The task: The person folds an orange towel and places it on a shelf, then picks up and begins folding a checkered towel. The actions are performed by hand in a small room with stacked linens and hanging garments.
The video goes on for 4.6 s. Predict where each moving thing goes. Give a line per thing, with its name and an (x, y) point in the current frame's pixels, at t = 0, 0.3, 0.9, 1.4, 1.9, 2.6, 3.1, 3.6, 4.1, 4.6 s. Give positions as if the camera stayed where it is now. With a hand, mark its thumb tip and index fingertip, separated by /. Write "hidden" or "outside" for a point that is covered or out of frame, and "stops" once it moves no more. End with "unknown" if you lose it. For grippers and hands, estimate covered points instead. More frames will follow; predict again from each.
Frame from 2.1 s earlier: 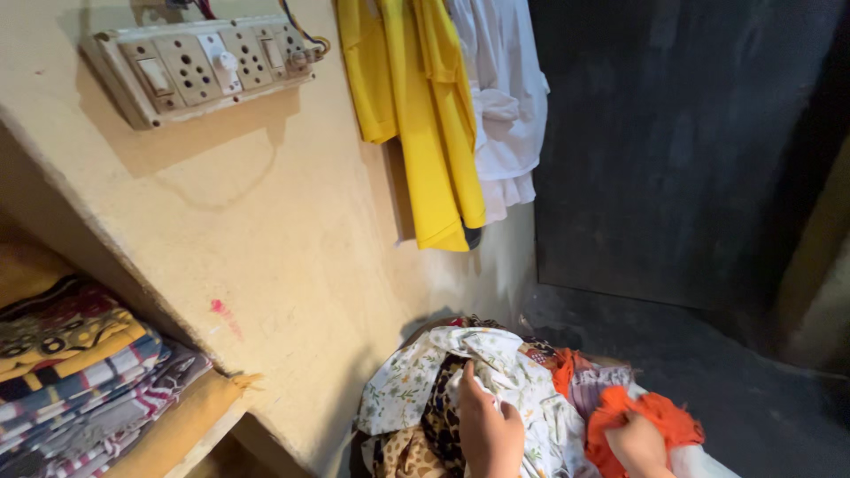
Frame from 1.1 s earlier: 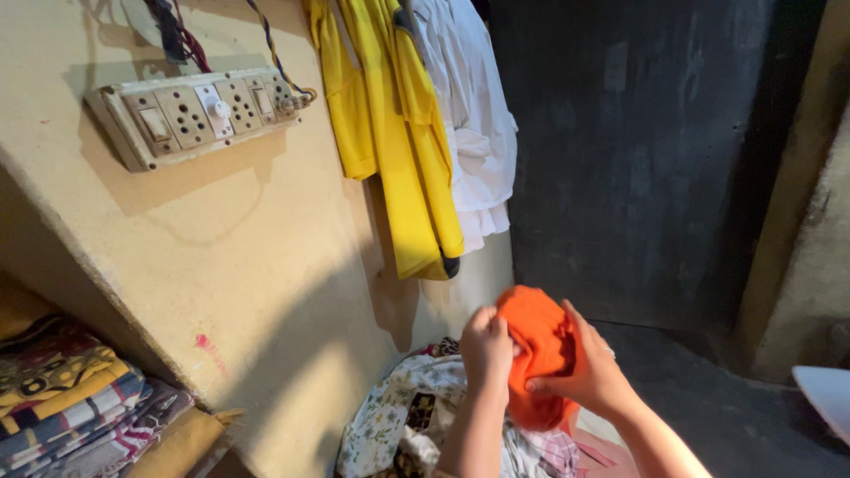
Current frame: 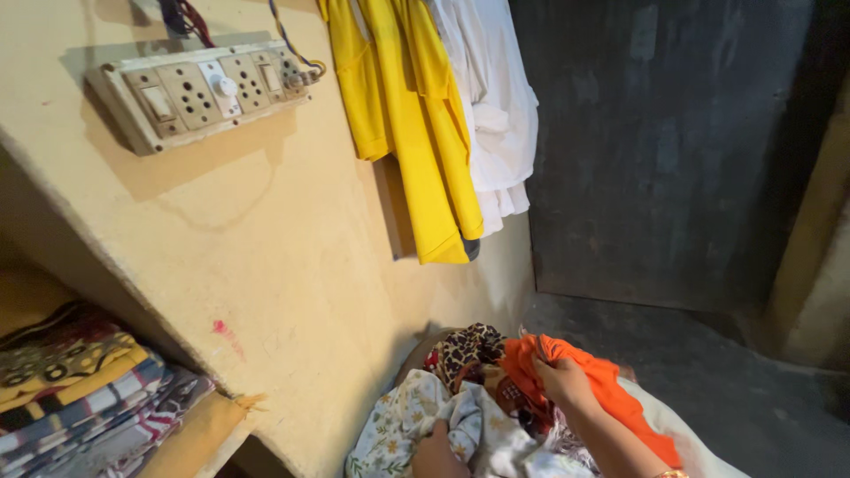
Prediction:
orange towel: (591, 385) (594, 366) (579, 294) (558, 344) (508, 275) (456, 418) (473, 404) (512, 397) (470, 383) (570, 394)
white floral cloth: (438, 425) (463, 399) (455, 384) (394, 433) stops
left hand: (460, 461)/(441, 418) (470, 388)/(442, 365) (494, 381)/(448, 344) (470, 300)/(476, 293) (257, 317)/(238, 308) (386, 306)/(388, 317) (394, 321)/(378, 307) (397, 303)/(401, 295) (249, 305)/(246, 300) (538, 317)/(535, 313)
right hand: (532, 354)/(534, 375) (534, 325)/(527, 341) (558, 240)/(541, 241) (542, 261)/(529, 268) (626, 254)/(612, 244) (467, 362)/(462, 346) (516, 322)/(493, 310) (563, 322)/(547, 296) (668, 310)/(648, 290) (572, 308)/(561, 289)

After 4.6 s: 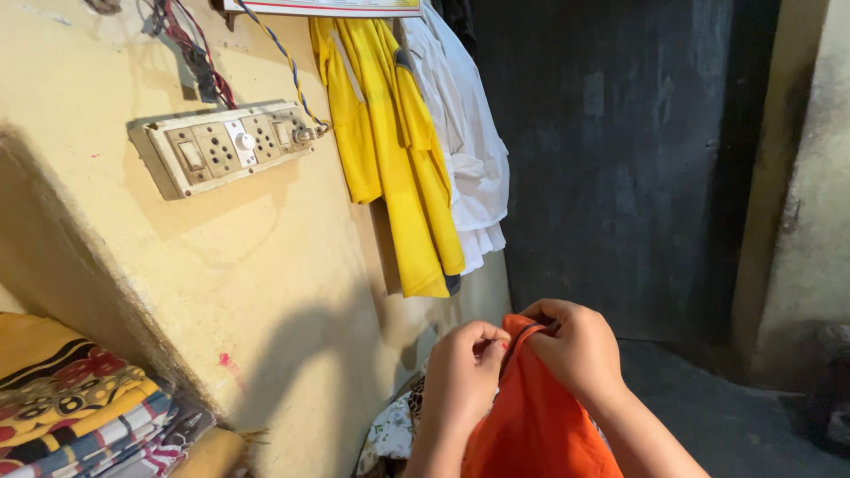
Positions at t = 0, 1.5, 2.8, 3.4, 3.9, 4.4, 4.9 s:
orange towel: (534, 412) (541, 434) (489, 464) (498, 413) (530, 445) (531, 437) (556, 453)
left hand: (503, 344)/(501, 340) (522, 358)/(495, 315) (457, 341)/(446, 342) (386, 325)/(381, 324) (423, 331)/(416, 323) (477, 361)/(461, 354) (431, 373)/(423, 371)
right hand: (531, 334)/(522, 318) (546, 345)/(535, 325) (493, 423)/(489, 407) (642, 305)/(631, 311) (690, 299)/(690, 303) (588, 316)/(584, 322) (723, 294)/(724, 290)

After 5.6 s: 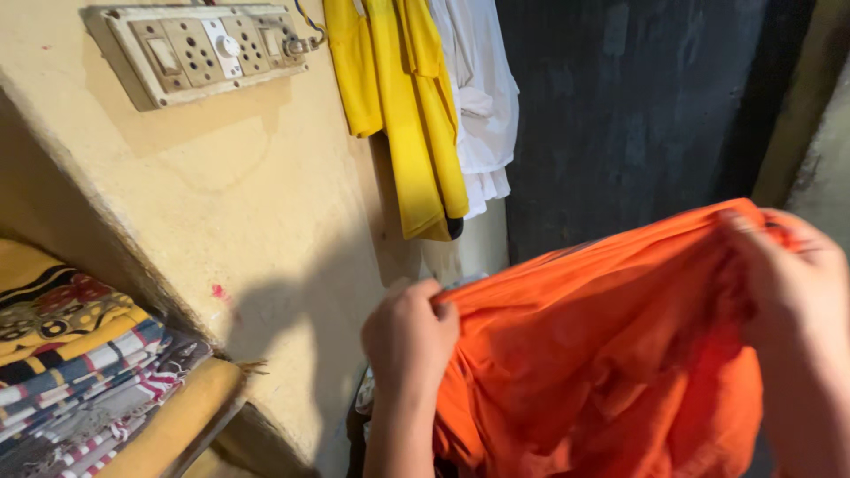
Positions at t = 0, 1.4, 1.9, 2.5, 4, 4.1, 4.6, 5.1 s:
orange towel: (598, 358) (557, 386) (533, 371) (506, 317) (496, 397) (498, 397) (515, 402) (426, 391)
left hand: (440, 299)/(436, 296) (515, 257)/(486, 275) (408, 299)/(414, 280) (402, 275)/(409, 268) (470, 320)/(471, 319) (468, 317)/(469, 318) (501, 329)/(494, 319) (530, 336)/(523, 307)
right hand: (730, 213)/(726, 221) (598, 283)/(581, 263) (585, 274)/(584, 283) (504, 155)/(514, 126) (514, 326)/(507, 320) (517, 321)/(505, 319) (519, 331)/(518, 312) (543, 305)/(517, 297)

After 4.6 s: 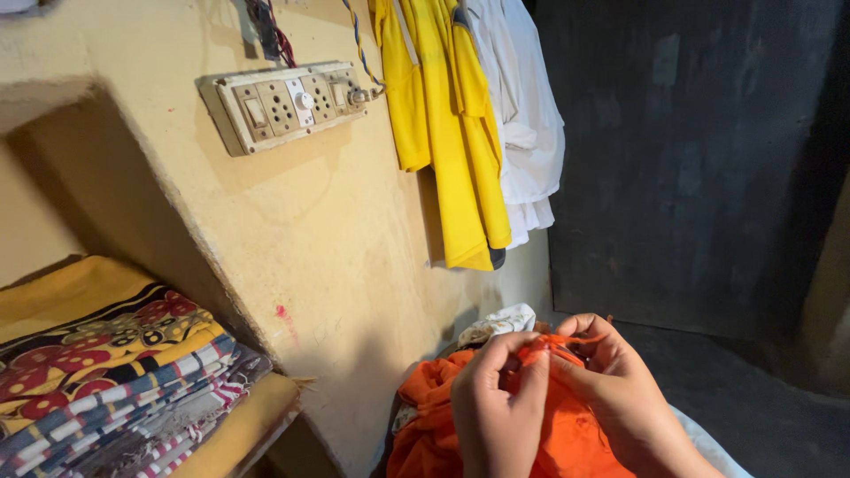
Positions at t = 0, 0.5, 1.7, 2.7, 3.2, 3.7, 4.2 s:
orange towel: (551, 425) (466, 407) (629, 384) (628, 386) (646, 385) (663, 380) (641, 381)
left hand: (539, 353)/(532, 343) (568, 360)/(561, 332) (570, 353)/(552, 355) (515, 380)/(524, 388) (577, 402)/(557, 399) (565, 405)/(544, 404) (532, 379)/(523, 383)
right hand: (555, 356)/(555, 338) (580, 332)/(554, 324) (717, 275)/(708, 264) (750, 263)/(744, 253) (759, 261)/(752, 256) (809, 260)/(801, 260) (788, 257)/(780, 256)

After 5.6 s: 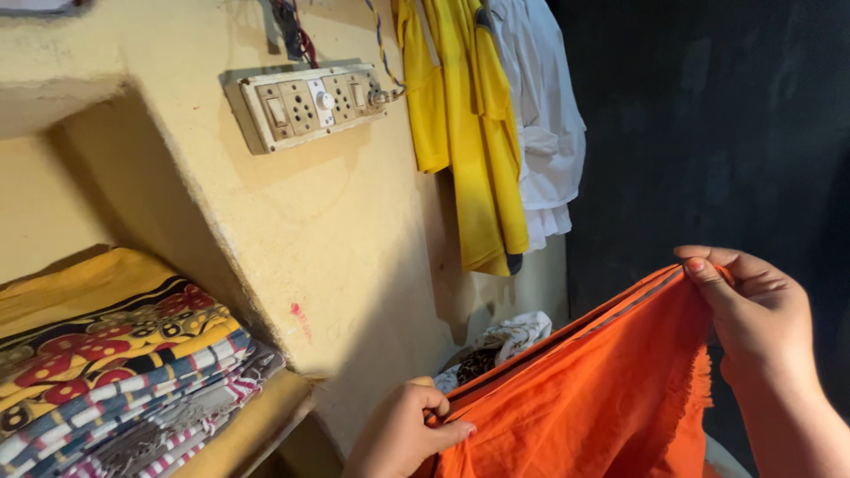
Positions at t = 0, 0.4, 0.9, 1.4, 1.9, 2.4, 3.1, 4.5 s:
orange towel: (598, 398) (591, 389) (559, 390) (580, 402) (587, 409) (572, 403) (549, 438) (547, 360)
left hand: (465, 433)/(432, 426) (419, 416)/(409, 414) (389, 408)/(390, 404) (419, 458)/(414, 437) (407, 431)/(396, 441) (402, 390)/(393, 384) (507, 396)/(503, 388) (356, 379)/(359, 368)
right hand: (692, 261)/(684, 252) (726, 244)/(720, 237) (725, 234)/(719, 229) (711, 262)/(705, 258) (729, 274)/(723, 268) (738, 294)/(733, 286) (525, 383)/(519, 389) (664, 224)/(662, 229)

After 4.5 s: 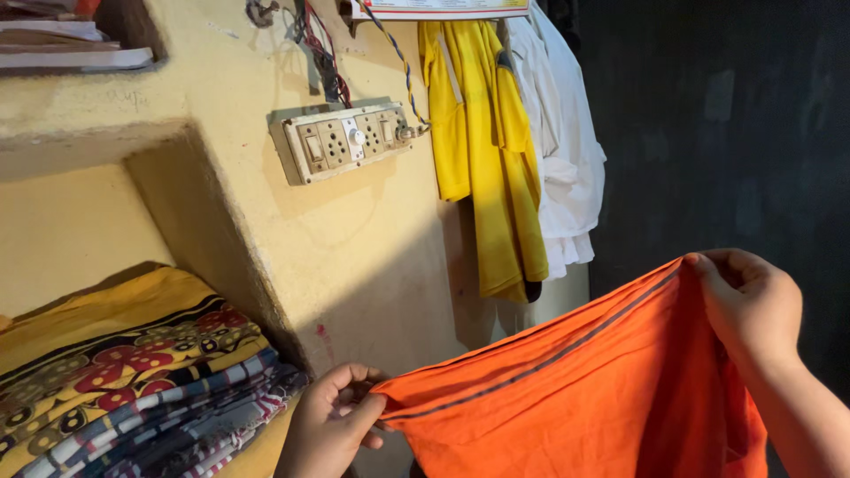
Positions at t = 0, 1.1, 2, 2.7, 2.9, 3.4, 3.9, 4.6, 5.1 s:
orange towel: (571, 392) (452, 347) (560, 354) (532, 373) (511, 380) (555, 408) (584, 447) (598, 473) (592, 460)
left hand: (381, 397)/(385, 386) (131, 194)/(144, 195) (338, 287)/(342, 287) (333, 298)/(336, 297) (336, 317)/(325, 315) (459, 356)/(450, 351) (537, 414)/(539, 407) (588, 408)/(575, 415) (576, 403)/(576, 420)
right hand: (695, 258)/(695, 263) (651, 279)/(657, 262) (792, 241)/(787, 230) (626, 248)/(617, 245) (610, 249)/(596, 246) (579, 333)/(571, 306) (592, 399)/(595, 385) (587, 441)/(577, 424) (600, 444)/(606, 436)

